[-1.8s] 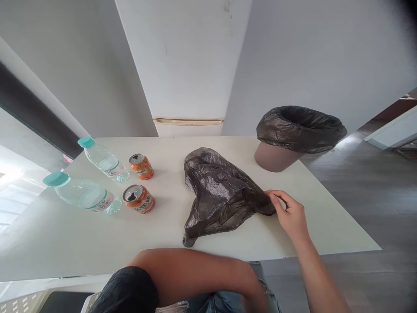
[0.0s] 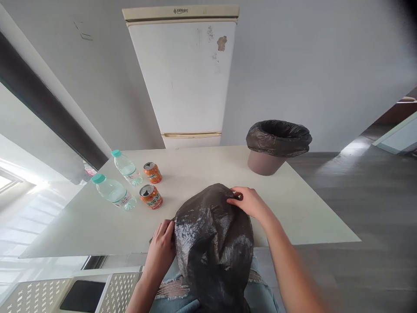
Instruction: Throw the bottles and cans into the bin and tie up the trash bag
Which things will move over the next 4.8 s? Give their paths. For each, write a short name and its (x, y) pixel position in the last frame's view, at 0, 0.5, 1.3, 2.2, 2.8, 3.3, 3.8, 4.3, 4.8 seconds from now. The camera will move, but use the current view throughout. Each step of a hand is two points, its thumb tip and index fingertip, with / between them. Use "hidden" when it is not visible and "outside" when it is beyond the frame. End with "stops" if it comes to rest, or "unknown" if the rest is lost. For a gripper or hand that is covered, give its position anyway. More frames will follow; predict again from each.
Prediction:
loose black plastic bag: (214, 242) (228, 254) (214, 266) (216, 237) (219, 222) (242, 195) (199, 206) (229, 203) (220, 201)
left hand: (169, 240)/(179, 229) (164, 243)/(172, 234) (193, 227)/(198, 216) (209, 212)/(217, 208) (203, 214)/(208, 210) (197, 224)/(186, 192) (222, 208)/(229, 205) (197, 210)/(206, 206) (181, 207)/(184, 199)
right hand: (229, 198)/(229, 195) (269, 184)/(265, 185) (254, 236)/(236, 240) (249, 177)/(240, 173) (258, 169)/(257, 181) (289, 170)/(290, 167) (232, 209)/(225, 212) (291, 177)/(291, 175) unknown

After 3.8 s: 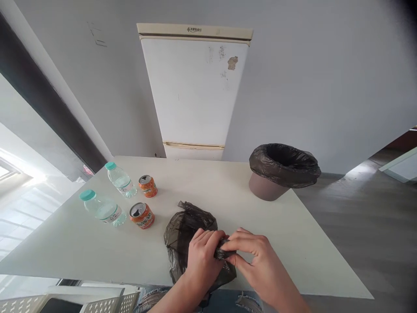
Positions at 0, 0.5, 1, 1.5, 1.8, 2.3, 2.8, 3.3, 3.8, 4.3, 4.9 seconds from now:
loose black plastic bag: (192, 239) (226, 240) (216, 237) (205, 235) (225, 228) (238, 223) (235, 222) (230, 223) (233, 223) (233, 226) (239, 221)
left hand: (217, 244)/(225, 243) (189, 239)/(200, 236) (173, 234)/(178, 225) (219, 249)/(227, 241) (196, 231)/(204, 233) (177, 223)/(183, 221) (213, 234)/(215, 227) (238, 238)/(236, 214) (207, 231)/(211, 211) (199, 233)/(198, 223) (196, 230)/(197, 223)
right hand: (228, 254)/(220, 259) (298, 228)/(299, 223) unknown

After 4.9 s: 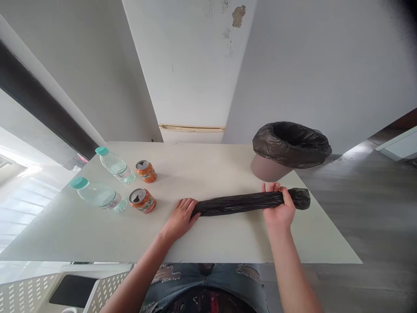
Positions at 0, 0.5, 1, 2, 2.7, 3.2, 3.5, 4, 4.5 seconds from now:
loose black plastic bag: (241, 203) (209, 207) (204, 209) (204, 215) (207, 215) (209, 215) (208, 223) (209, 231) (213, 223)
left hand: (198, 212)/(199, 206) (200, 215)/(199, 201) (187, 214)/(200, 209) (193, 221)/(207, 206) (204, 219)/(207, 200) (203, 226)/(206, 214) (203, 259)/(204, 227) (191, 241)/(200, 239) (199, 218)/(207, 211)
right hand: (283, 188)/(278, 192) (224, 210)/(219, 207) (211, 213)/(210, 210) (205, 223)/(202, 201) (206, 222)/(205, 200) (220, 223)/(214, 215) (222, 250)/(217, 225) (232, 246)/(224, 240) (234, 219)/(225, 216)

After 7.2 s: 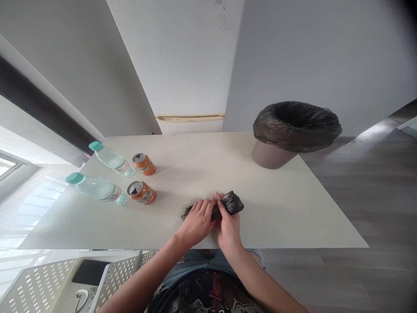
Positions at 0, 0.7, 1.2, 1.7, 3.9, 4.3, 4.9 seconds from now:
loose black plastic bag: (216, 209) (224, 218) (206, 235) (205, 232) hidden hidden (210, 203)
left hand: (215, 218)/(216, 207) (220, 232)/(219, 233) (211, 222)/(215, 233) (212, 230)/(213, 230) (206, 203)/(208, 209) (206, 198)/(205, 208) (200, 191)/(199, 202)
right hand: (219, 200)/(221, 195) (226, 200)/(223, 201) (212, 227)/(207, 223) (216, 225)/(197, 212) (217, 212)/(213, 216) (214, 209)/(213, 213) (214, 204)/(214, 202)

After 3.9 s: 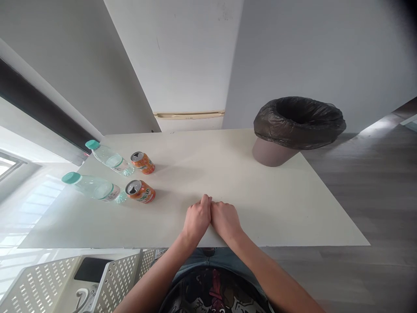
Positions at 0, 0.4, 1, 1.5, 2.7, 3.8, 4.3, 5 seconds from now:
loose black plastic bag: hidden hidden (210, 201) (285, 198) (287, 205) stops
small bin with black liner: (293, 130) (293, 130) (293, 130) (293, 130) (283, 135) (164, 169) stops
clear bottle with teal cap: (94, 188) (94, 188) (94, 188) (94, 188) (94, 188) (75, 195) (177, 236) (188, 148)
left hand: (206, 202)/(208, 207) (206, 197)/(204, 206) (199, 190)/(198, 201) (192, 197)/(192, 200) (196, 200)/(195, 205) (96, 191)/(68, 194) (162, 231)/(134, 223) (122, 171)/(97, 166)
right hand: (216, 210)/(213, 214) (214, 207)/(213, 211) (213, 202)/(213, 200) (292, 200)/(294, 194) (284, 137)/(286, 134) (219, 189)/(229, 162) (182, 275)/(175, 233) (184, 148)/(188, 147)

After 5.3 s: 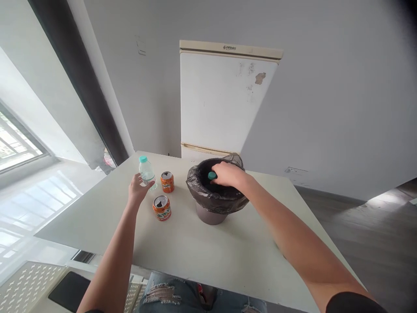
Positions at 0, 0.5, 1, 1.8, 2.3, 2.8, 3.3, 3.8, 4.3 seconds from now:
clear bottle with teal cap: (147, 173) (196, 166) (293, 154) (229, 190) (231, 189) (231, 189) (231, 189) (231, 189) hidden
orange soda can: (162, 208) hidden hidden (161, 204) (213, 193) (218, 185) hidden hidden hidden
orange soda can: (167, 182) (167, 182) (167, 182) (167, 182) (167, 182) (167, 182) (168, 177) (217, 177) (218, 183)
left hand: (154, 181)/(142, 174) (193, 181)/(177, 164) (198, 196)/(181, 173) (166, 207)/(156, 198) (204, 204)/(201, 180) (172, 188)/(153, 173) (175, 178)/(167, 173) (213, 190)/(205, 159) (186, 171)/(180, 172)
right hand: (214, 183)/(217, 179) (221, 172)/(223, 148) (298, 149)/(293, 145) (234, 187)/(236, 187) (206, 205)/(202, 180) (220, 191)/(214, 184) (225, 176)/(219, 174) (213, 188)/(212, 165) (217, 188)/(215, 172)

